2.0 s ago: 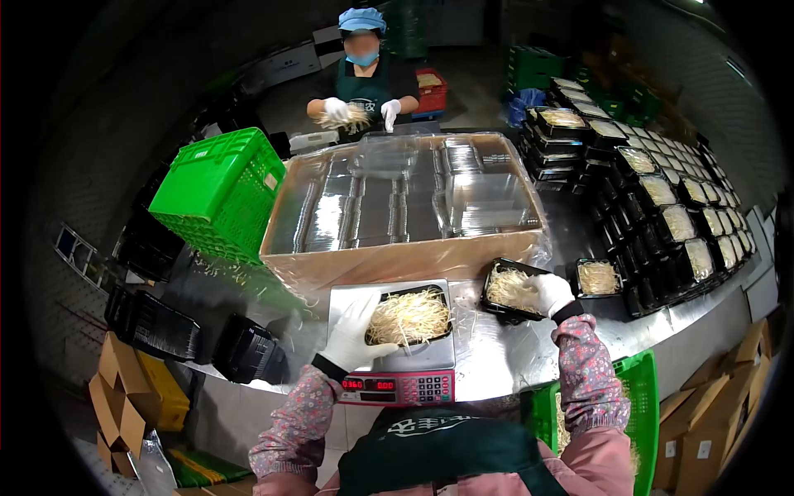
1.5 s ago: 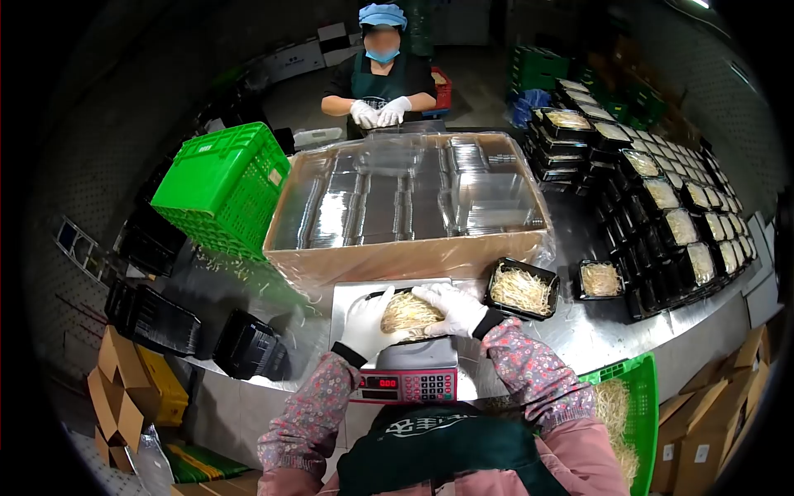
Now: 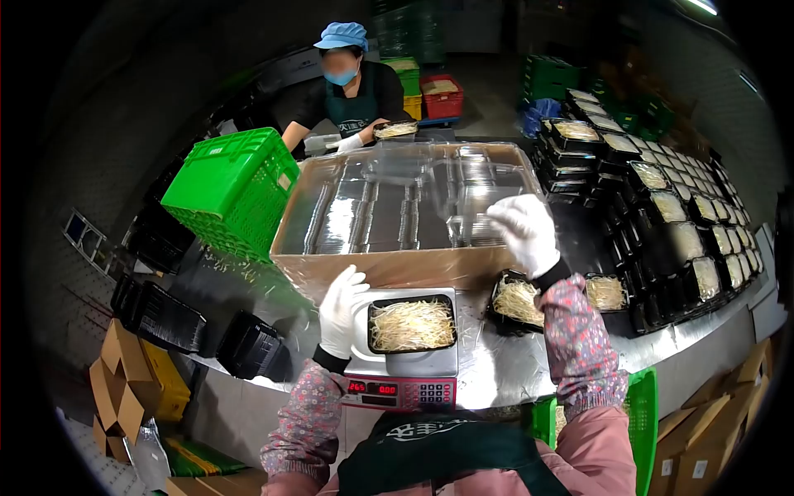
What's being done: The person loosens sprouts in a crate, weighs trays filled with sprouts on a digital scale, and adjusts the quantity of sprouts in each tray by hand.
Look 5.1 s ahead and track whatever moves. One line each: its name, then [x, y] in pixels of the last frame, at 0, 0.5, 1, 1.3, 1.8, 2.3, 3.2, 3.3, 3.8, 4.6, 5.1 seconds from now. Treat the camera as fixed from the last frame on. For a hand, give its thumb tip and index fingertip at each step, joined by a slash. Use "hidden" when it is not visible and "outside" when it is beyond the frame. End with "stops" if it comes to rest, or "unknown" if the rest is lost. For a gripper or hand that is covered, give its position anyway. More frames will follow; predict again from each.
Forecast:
black plastic tray of sprouts: [412, 325] [414, 326] [407, 329] [407, 329] [425, 324] [603, 284] [612, 289] stops
clear plastic lid: [464, 198] [421, 319] [408, 326] [407, 326] [425, 321] [605, 282] [615, 287] stops
left hand: [344, 283]/[351, 267] [395, 328]/[389, 309] [368, 310]/[373, 308] [368, 319]/[366, 314] [391, 354]/[390, 348] [528, 326]/[524, 310] [497, 323]/[498, 315] [501, 322]/[503, 314] [523, 356]/[528, 348] [595, 446]/[597, 441] [590, 434]/[593, 429]
right hand: [495, 224]/[495, 214] [464, 305]/[463, 287] [433, 298]/[433, 298] [437, 302]/[445, 301] [461, 341]/[470, 341] [624, 300]/[625, 306] [577, 348]/[581, 343] [552, 376]/[571, 362] outside outside outside

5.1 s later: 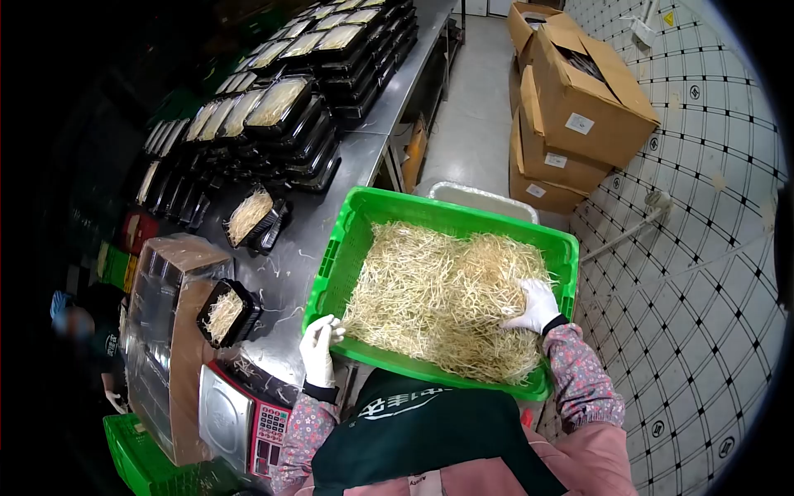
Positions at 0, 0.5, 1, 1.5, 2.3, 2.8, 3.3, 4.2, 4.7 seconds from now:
black plastic tray of sprouts: [226, 314] [226, 314] [226, 314] [226, 314] [226, 314] [226, 314] [226, 314] [202, 405] [211, 418]
handful of bean sprouts: hidden hidden hidden hidden hidden hidden hidden [384, 270] [175, 394]
left hand: [328, 326]/[330, 317] [319, 317]/[323, 309] [316, 306]/[319, 295] [370, 326]/[366, 276] [379, 307]/[384, 290] [348, 312]/[347, 295] [209, 338]/[205, 341] [204, 435]/[201, 430] [214, 443]/[215, 439]
right hand: [504, 326]/[517, 279] [510, 301]/[530, 262] [387, 313]/[391, 265] [414, 311]/[424, 260] [441, 258]/[447, 250] [393, 284]/[405, 242] [385, 317]/[394, 282] [380, 290]/[382, 266] [190, 400]/[176, 385]

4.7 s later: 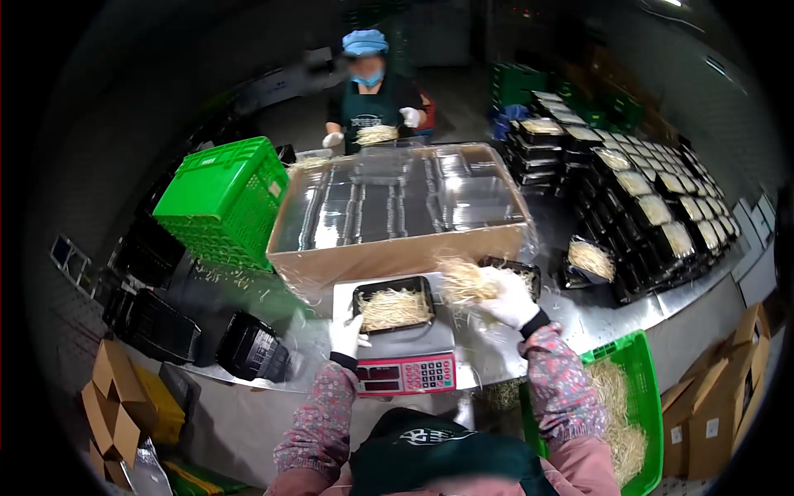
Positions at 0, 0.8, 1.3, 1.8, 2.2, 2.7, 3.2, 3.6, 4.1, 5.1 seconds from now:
black plastic tray of sprouts: [393, 306] [390, 305] [391, 305] [394, 304] [393, 301] [390, 307] [392, 303] [393, 305] [387, 310] [408, 286]
handful of bean sprouts: [464, 281] [391, 304] [391, 302] hidden hidden hidden hidden hidden hidden hidden
left hand: [358, 316]/[358, 314] [378, 308]/[374, 289] [342, 283]/[334, 266] [401, 314]/[389, 285] [398, 317]/[381, 283] [380, 311]/[373, 294] [364, 306]/[349, 285] [411, 328]/[393, 288] [399, 324]/[384, 296] [415, 309]/[394, 270]
right hand: [472, 305]/[473, 278] [393, 324]/[385, 283] [439, 281]/[446, 239] [427, 303]/[430, 294] [440, 265]/[439, 261] [388, 325]/[383, 298] [433, 284]/[422, 269] [400, 302]/[407, 271] [393, 292]/[397, 275] [444, 273]/[449, 247]

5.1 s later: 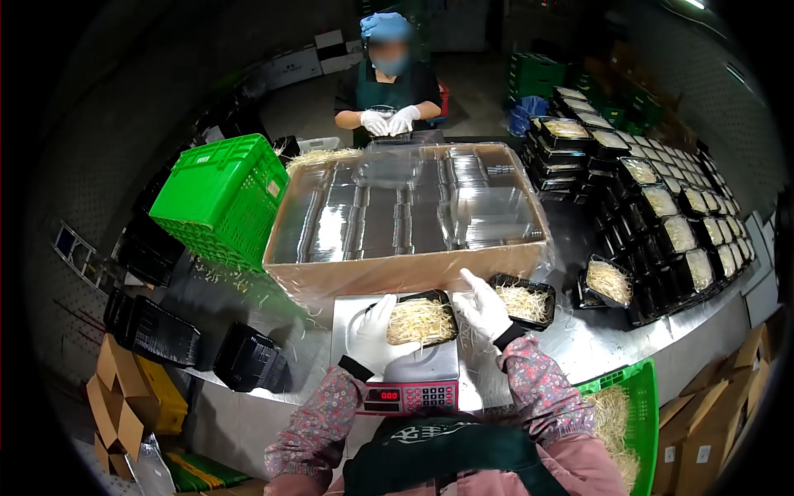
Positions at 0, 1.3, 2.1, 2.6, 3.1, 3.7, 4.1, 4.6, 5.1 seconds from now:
black plastic tray of sprouts: [412, 320] [416, 326] [418, 323] [417, 326] [418, 320] [420, 323] [419, 326] [407, 336] [413, 328]
clear plastic lid: hidden hidden hidden hidden hidden [490, 214] [491, 210] [378, 275] [413, 325]
left hand: [418, 343]/[397, 298] [388, 336]/[369, 305] [424, 324]/[420, 300] [380, 315]/[375, 295] [425, 324]/[423, 306] [425, 324]/[421, 306] [424, 325]/[422, 307] [336, 298]/[337, 280] [375, 320]/[372, 308]
right hand: [452, 303]/[460, 273] [458, 301]/[458, 294] [462, 339]/[463, 325] [434, 321]/[432, 315] [413, 321]/[424, 301] [500, 232]/[499, 218] [507, 215]/[505, 208] [426, 324]/[413, 305] [444, 302]/[446, 288]

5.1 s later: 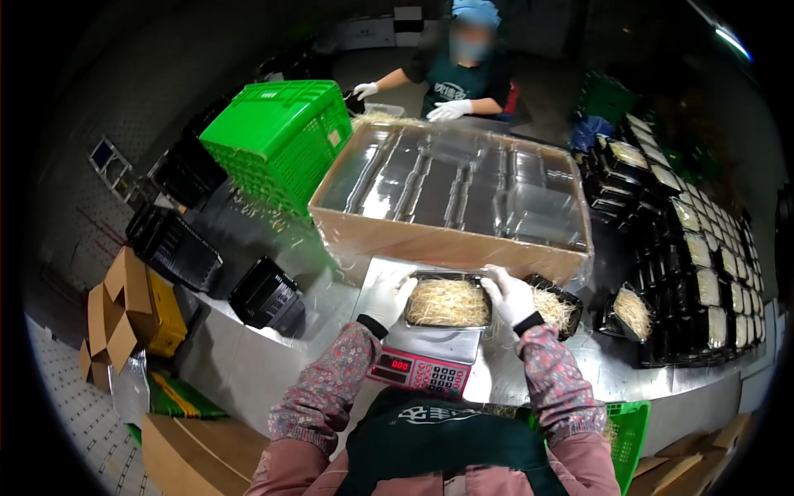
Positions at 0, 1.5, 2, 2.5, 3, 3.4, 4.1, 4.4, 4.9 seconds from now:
black plastic tray of sprouts: [448, 301] [544, 354] [645, 299] [639, 302] [649, 302] stops
clear plastic lid: [448, 299] [542, 352] [645, 297] [640, 301] [649, 301] stops
left hand: [411, 285]/[412, 273] [507, 321]/[509, 302] [537, 322]/[540, 316] [524, 314]/[528, 312] [533, 317]/[537, 314] [538, 322]/[542, 318] [525, 345]/[532, 331] [547, 395]/[559, 382] [562, 448]/[578, 433]
right hand: [484, 283]/[489, 271] [564, 340]/[570, 333] [651, 312]/[646, 320] [640, 328]/[643, 333] [640, 301]/[652, 286] [638, 304]/[649, 291] [644, 445]/[665, 442] outside outside/[580, 495]

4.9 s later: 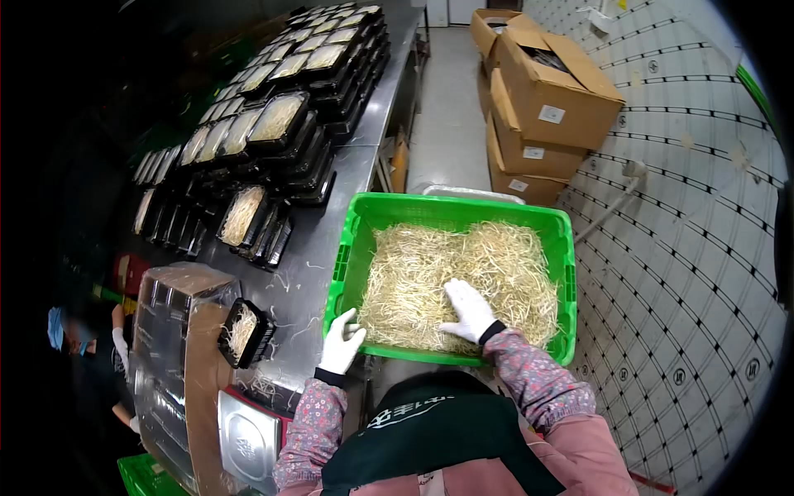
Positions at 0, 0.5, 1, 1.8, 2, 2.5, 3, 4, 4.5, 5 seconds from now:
black plastic tray of sprouts: [243, 332] [243, 332] [243, 332] [243, 332] [243, 332] [243, 332] [244, 331] [243, 366] [258, 389] [252, 434]
handful of bean sprouts: hidden hidden hidden hidden hidden hidden hidden [399, 277] [236, 405] [234, 460]
left hand: [363, 334]/[351, 312] [356, 331]/[338, 303] [368, 286]/[358, 257] [391, 334]/[384, 287] [385, 318]/[380, 305] [384, 318]/[386, 285] [240, 346]/[224, 340] [211, 386]/[212, 386] [229, 428]/[215, 422] [234, 468]/[216, 465]
right hand: [443, 328]/[449, 283] [414, 293]/[415, 275] [408, 302]/[406, 261] [416, 308]/[408, 291] [422, 299]/[417, 294] [415, 289]/[417, 268] [397, 324]/[392, 275] [397, 291]/[400, 265] [247, 395]/[239, 389] [241, 456]/[228, 455]

